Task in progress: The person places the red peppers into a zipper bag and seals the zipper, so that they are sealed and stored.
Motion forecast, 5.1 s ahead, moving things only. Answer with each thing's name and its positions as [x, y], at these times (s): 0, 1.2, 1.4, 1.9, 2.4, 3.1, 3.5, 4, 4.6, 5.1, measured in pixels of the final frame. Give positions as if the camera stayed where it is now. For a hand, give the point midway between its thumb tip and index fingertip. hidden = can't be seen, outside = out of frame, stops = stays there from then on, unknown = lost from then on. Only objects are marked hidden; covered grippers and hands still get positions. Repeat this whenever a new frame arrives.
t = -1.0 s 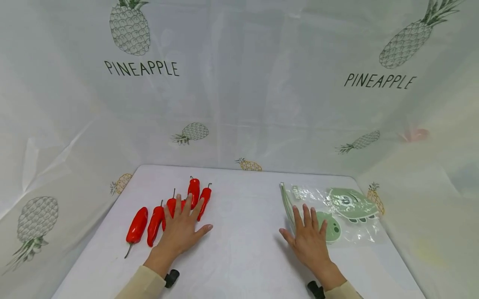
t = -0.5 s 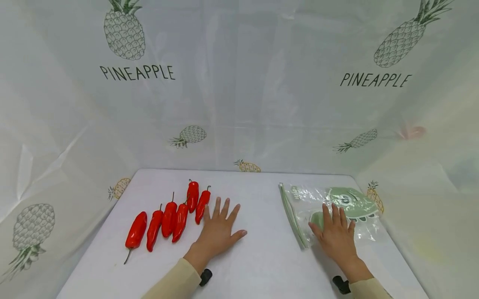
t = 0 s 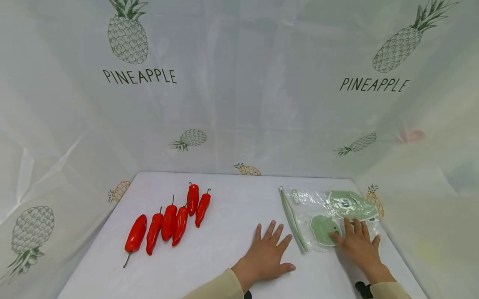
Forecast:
clear zipper bag with green dinosaur print: [332, 218] [292, 217] [286, 217] [280, 219] stops
left hand: [296, 255] [270, 271] [265, 272] [254, 273] unknown

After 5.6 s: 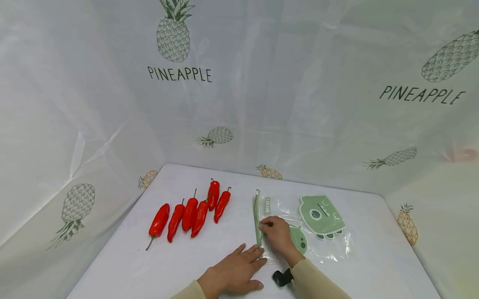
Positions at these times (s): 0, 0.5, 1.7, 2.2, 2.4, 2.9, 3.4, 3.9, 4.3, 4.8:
clear zipper bag with green dinosaur print: [302, 227] [302, 226] [302, 226] [302, 226] [302, 226] [304, 225] [302, 224] [297, 221] stops
red pepper: [159, 220] [159, 220] [159, 220] [161, 218] [161, 214] [161, 204] [180, 199] [208, 201] [235, 208] [255, 218]
left hand: [268, 280] [264, 277] [162, 212] [160, 213] [159, 211] [161, 204] [181, 198] [207, 202] [238, 207] [260, 217]
right hand: [262, 228] [262, 226] [265, 225] [265, 225] [266, 224] [271, 221] [270, 223] [267, 221] [266, 217] [266, 212]

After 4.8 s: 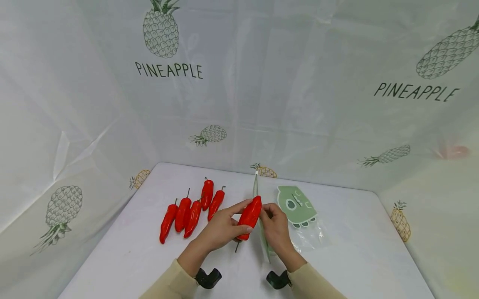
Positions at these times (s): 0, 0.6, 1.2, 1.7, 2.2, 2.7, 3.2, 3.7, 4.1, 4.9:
clear zipper bag with green dinosaur print: [290, 218] [288, 216] [283, 221] [279, 221] [276, 222] [288, 231] [285, 231] stops
red pepper: [249, 218] [244, 221] [240, 216] [250, 207] [247, 209] [260, 216] [256, 216] [255, 210] [256, 213] [262, 222]
left hand: [254, 217] [250, 218] [245, 212] [253, 204] [252, 209] [264, 214] [260, 213] [258, 208] [258, 210] [260, 214]
right hand: [260, 212] [259, 211] [256, 220] [253, 219] [272, 215] [273, 217] [269, 219] [264, 225] [263, 227] [265, 223]

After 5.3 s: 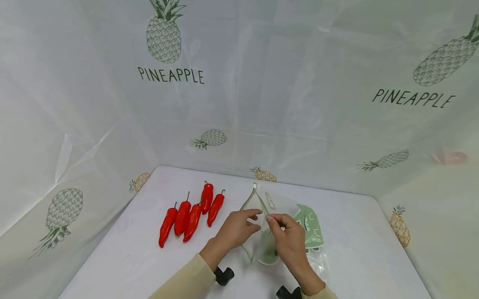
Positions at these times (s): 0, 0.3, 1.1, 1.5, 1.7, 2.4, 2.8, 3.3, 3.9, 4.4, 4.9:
red pepper: [167, 226] [167, 226] [167, 226] [167, 226] [167, 226] [167, 225] [166, 224] [164, 219] [166, 209] [170, 202] [182, 202]
left hand: [262, 222] [251, 222] [185, 212] [163, 212] [164, 214] [168, 217] [167, 217] [164, 211] [166, 203] [167, 198] [180, 196]

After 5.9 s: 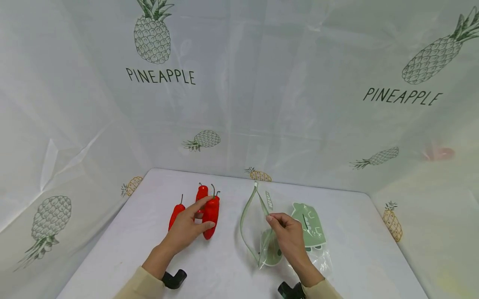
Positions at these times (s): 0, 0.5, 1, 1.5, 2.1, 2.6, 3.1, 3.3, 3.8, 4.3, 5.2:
red pepper: [211, 217] [234, 228] [248, 231] [248, 226] [249, 225] [251, 225] [250, 226] [250, 226] [256, 229] [257, 241] [257, 241]
left hand: [212, 213] [239, 222] [253, 224] [254, 217] [254, 219] [256, 219] [254, 220] [254, 220] [255, 219] [258, 221] [210, 206]
right hand: [269, 221] [266, 220] [263, 220] [259, 224] [262, 222] [263, 221] [262, 223] [262, 224] [264, 222] [266, 220] [270, 221]

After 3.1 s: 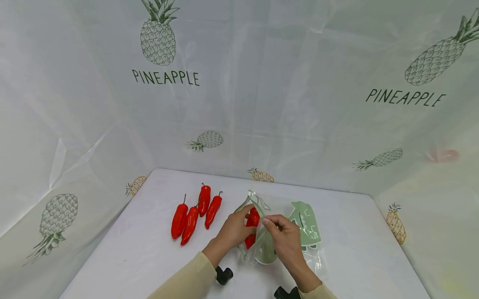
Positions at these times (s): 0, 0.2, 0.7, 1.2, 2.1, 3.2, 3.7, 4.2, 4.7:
red pepper: [252, 226] [252, 226] [258, 229] [259, 241] stops
red pepper: [179, 221] [179, 221] [179, 221] [179, 221] [179, 221] [179, 221] [179, 221] [177, 220] [172, 213]
left hand: [257, 220] [256, 220] [258, 219] [260, 221] [212, 205] [178, 213] [179, 215] [177, 215] [170, 207]

